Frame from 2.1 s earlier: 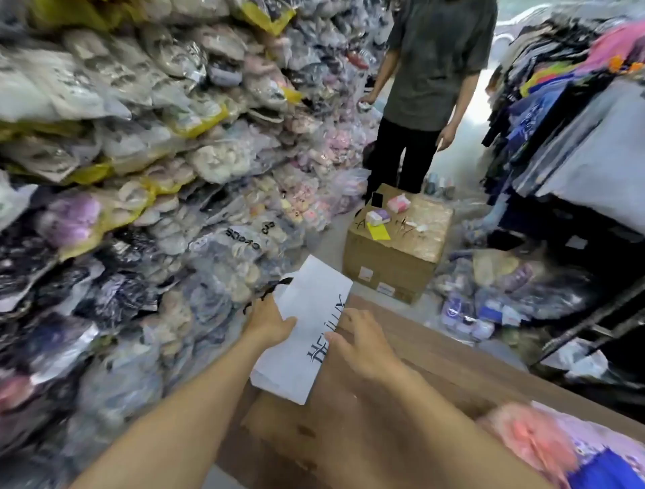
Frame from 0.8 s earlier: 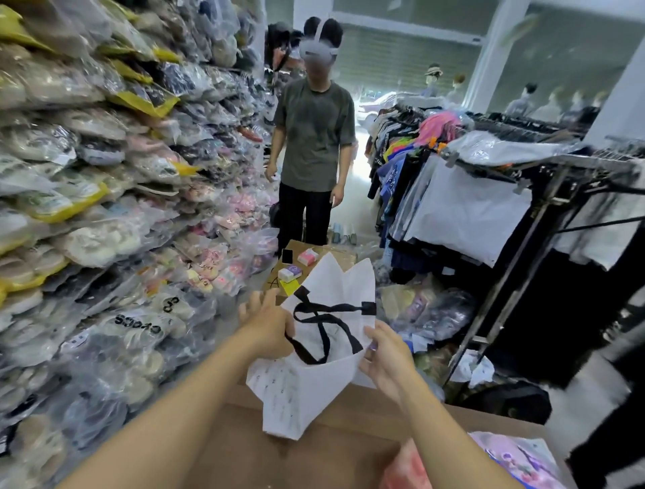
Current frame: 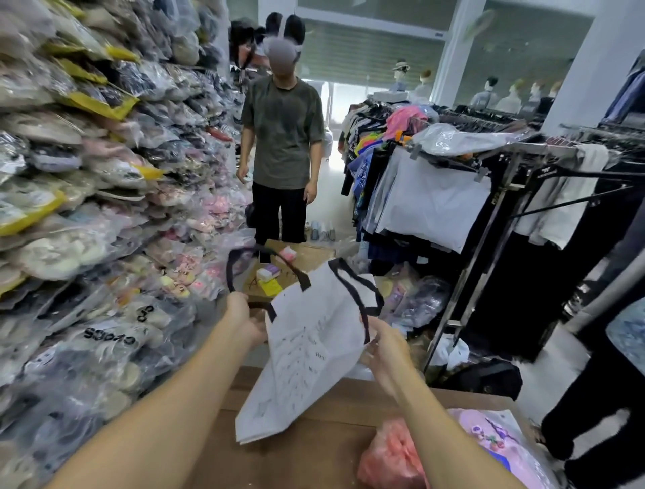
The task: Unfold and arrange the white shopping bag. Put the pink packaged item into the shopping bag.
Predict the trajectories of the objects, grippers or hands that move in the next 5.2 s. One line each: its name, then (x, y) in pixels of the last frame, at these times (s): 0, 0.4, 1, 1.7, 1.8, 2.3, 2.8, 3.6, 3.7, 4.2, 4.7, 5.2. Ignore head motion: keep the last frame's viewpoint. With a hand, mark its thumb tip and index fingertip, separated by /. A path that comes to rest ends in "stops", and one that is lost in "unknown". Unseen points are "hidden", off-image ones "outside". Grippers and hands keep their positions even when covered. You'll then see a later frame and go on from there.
white shopping bag with black handles: (307, 348) (320, 355) (293, 360) (301, 344) (306, 334) (318, 304) (310, 339) (308, 360) (308, 359) (289, 368) (310, 390) (310, 406)
item in pink plastic bag: (390, 456) (390, 456) (390, 456) (390, 456) (390, 456) (390, 456) (390, 456) (381, 464) (378, 461) (352, 370) (266, 386) (304, 398)
left hand: (253, 298)/(262, 300) (326, 295)/(305, 301) (265, 320)/(270, 299) (284, 321)/(300, 281) (264, 302)/(282, 270) (286, 277)/(314, 240) (270, 286)/(303, 239) (280, 321)/(307, 281) (278, 324)/(307, 282) (267, 321)/(306, 280) (254, 342)/(300, 292) (317, 337)/(329, 294)
right hand: (365, 319)/(355, 321) (343, 347)/(360, 322) (399, 340)/(401, 334) (355, 344)/(362, 347) (369, 357)/(371, 359) (323, 331)/(325, 324) (318, 403)/(321, 374) outside/(380, 423) outside/(381, 429) (345, 381)/(357, 348) (272, 385)/(278, 365) (302, 364)/(307, 353)

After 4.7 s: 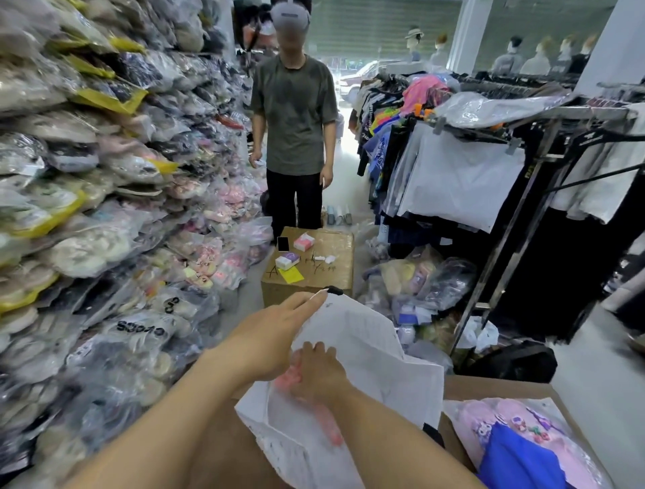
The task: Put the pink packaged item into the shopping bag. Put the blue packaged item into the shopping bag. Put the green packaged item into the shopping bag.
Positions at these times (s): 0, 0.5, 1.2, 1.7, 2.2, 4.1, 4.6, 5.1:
white shopping bag with black handles: (343, 388) (343, 402) (345, 403) (345, 398) (345, 392) (348, 405) (355, 401) (349, 403)
item in pink plastic bag: (295, 381) (335, 395) hidden hidden (344, 413) stops
folded blue fabric package: (521, 462) (521, 462) outside outside (492, 381) hidden (332, 392) (332, 392)
small green packaged item: hidden hidden outside outside outside hidden (487, 430) (353, 359)
left hand: (281, 339)/(326, 286) (346, 331)/(356, 285) (388, 357)/(391, 324) (374, 345)/(376, 308) (347, 339)/(356, 296) (378, 364)/(380, 349) (355, 345)/(367, 315) (322, 350)/(348, 310)
right hand: (301, 378)/(305, 357) (331, 358)/(334, 346) outside (474, 467)/(489, 466) (481, 347)/(475, 338) unknown

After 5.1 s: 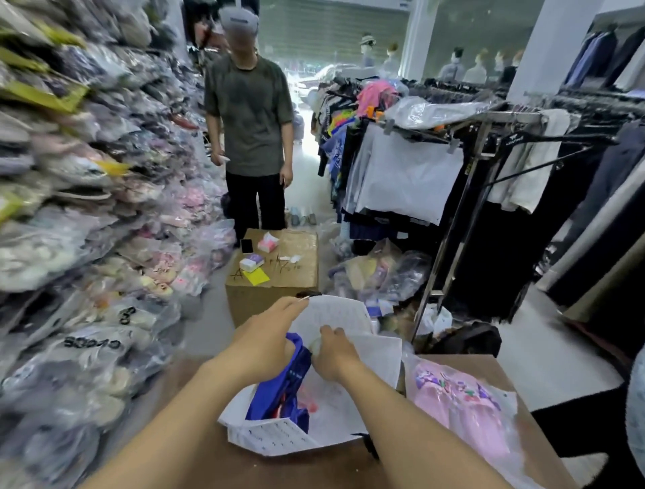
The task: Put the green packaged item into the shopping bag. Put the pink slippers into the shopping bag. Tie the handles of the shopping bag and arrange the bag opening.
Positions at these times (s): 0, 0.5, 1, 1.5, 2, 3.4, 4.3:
white shopping bag with black handles: (312, 383) (313, 379) (312, 383) (316, 386) (315, 381) (304, 374) (310, 367)
small green packaged item: (316, 347) (328, 353) (328, 353) (328, 353) (328, 353) hidden hidden
pink slippers in clear wrapping: (462, 411) (462, 411) (455, 411) (456, 411) (465, 348) (310, 349) (310, 349)
left hand: (284, 337)/(308, 298) (304, 317)/(305, 281) (334, 331)/(334, 299) (330, 329)/(331, 295) (316, 325)/(322, 283) (297, 309)/(301, 273) (282, 315)/(289, 281)
right hand: (313, 354)/(323, 328) (351, 332)/(348, 331) (453, 431)/(506, 426) (451, 433)/(489, 437) (474, 351)/(493, 352) (344, 320)/(353, 317) (331, 307)/(347, 315)

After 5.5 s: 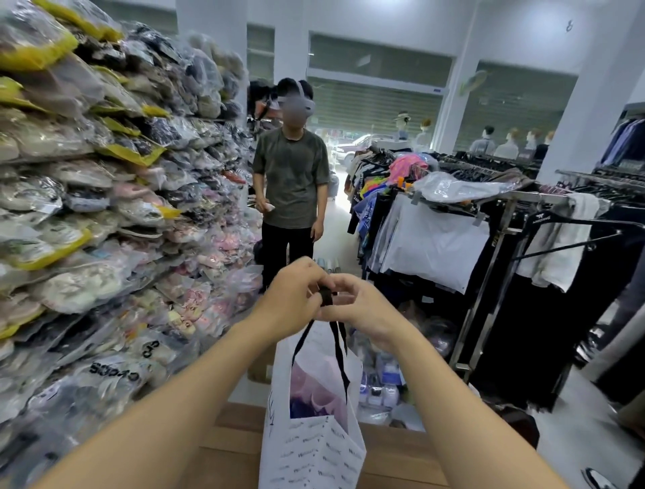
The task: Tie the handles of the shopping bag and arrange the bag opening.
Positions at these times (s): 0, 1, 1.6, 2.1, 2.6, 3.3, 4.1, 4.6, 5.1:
white shopping bag with black handles: (314, 408) (336, 430) (309, 420) (309, 422) (317, 417) (301, 421) (313, 428) (294, 426) (295, 428)
left hand: (313, 292)/(330, 285) (303, 302)/(327, 326) (337, 319)/(341, 339) (331, 325)/(333, 346) (315, 332)/(337, 306) (304, 325)/(306, 338) (297, 325)/(283, 324) (285, 332)/(276, 323) (291, 332)/(279, 350)
right hand: (318, 316)/(317, 288) (347, 306)/(346, 306) (320, 298)/(323, 290) (332, 315)/(332, 326) (334, 315)/(326, 325) (325, 323)/(318, 320) (340, 371)/(345, 383) (349, 343)/(369, 355) (345, 335)/(352, 350)

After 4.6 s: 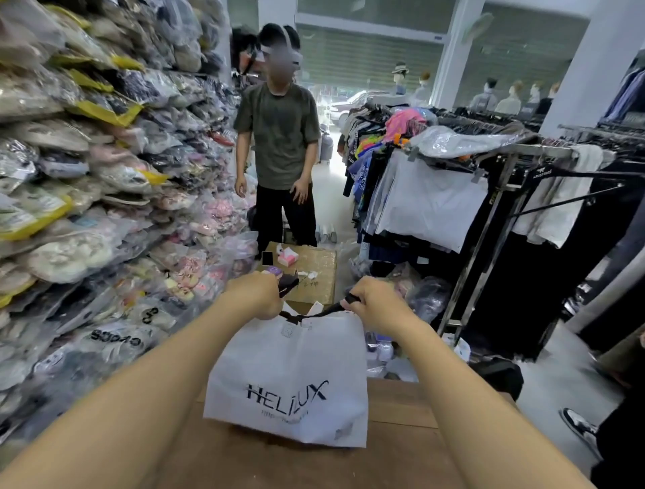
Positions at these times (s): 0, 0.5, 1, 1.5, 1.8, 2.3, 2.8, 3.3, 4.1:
white shopping bag with black handles: (290, 381) (290, 383) (296, 391) (294, 396) (295, 400) (298, 391) (300, 391) (304, 392) (308, 392)
left hand: (278, 293)/(269, 285) (284, 292)/(272, 310) (303, 297)/(308, 310) (295, 294)/(299, 309) (303, 320)/(303, 327) (288, 325)/(308, 325) (300, 322)/(303, 339) (306, 324)/(311, 330) (302, 317)/(298, 319)
right hand: (343, 301)/(363, 312) (339, 294)/(347, 308) (305, 295)/(307, 288) (300, 312)/(300, 313) (308, 313)/(316, 315) (308, 308)/(310, 311) (313, 305)/(327, 311) (311, 314)/(311, 323) (330, 327)/(324, 330)

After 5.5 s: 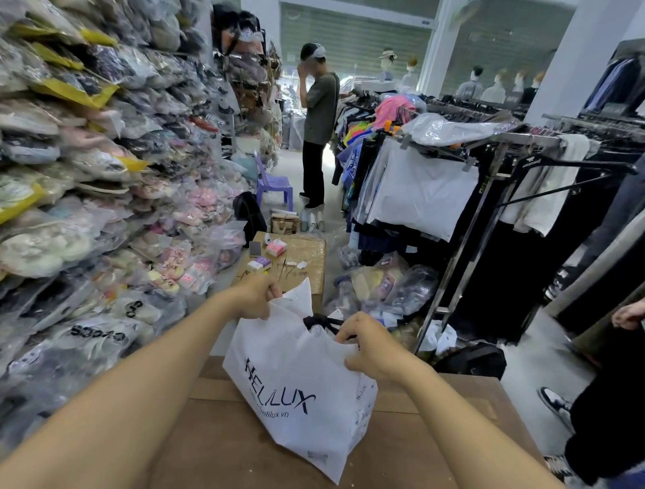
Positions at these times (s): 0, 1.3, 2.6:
white shopping bag with black handles: (300, 381) (323, 385) (310, 363)
left hand: (264, 317)/(278, 303) (293, 346)/(295, 335) (275, 324)/(254, 317)
right hand: (350, 358)/(337, 347) (373, 364)/(371, 348) (365, 333)/(388, 314)

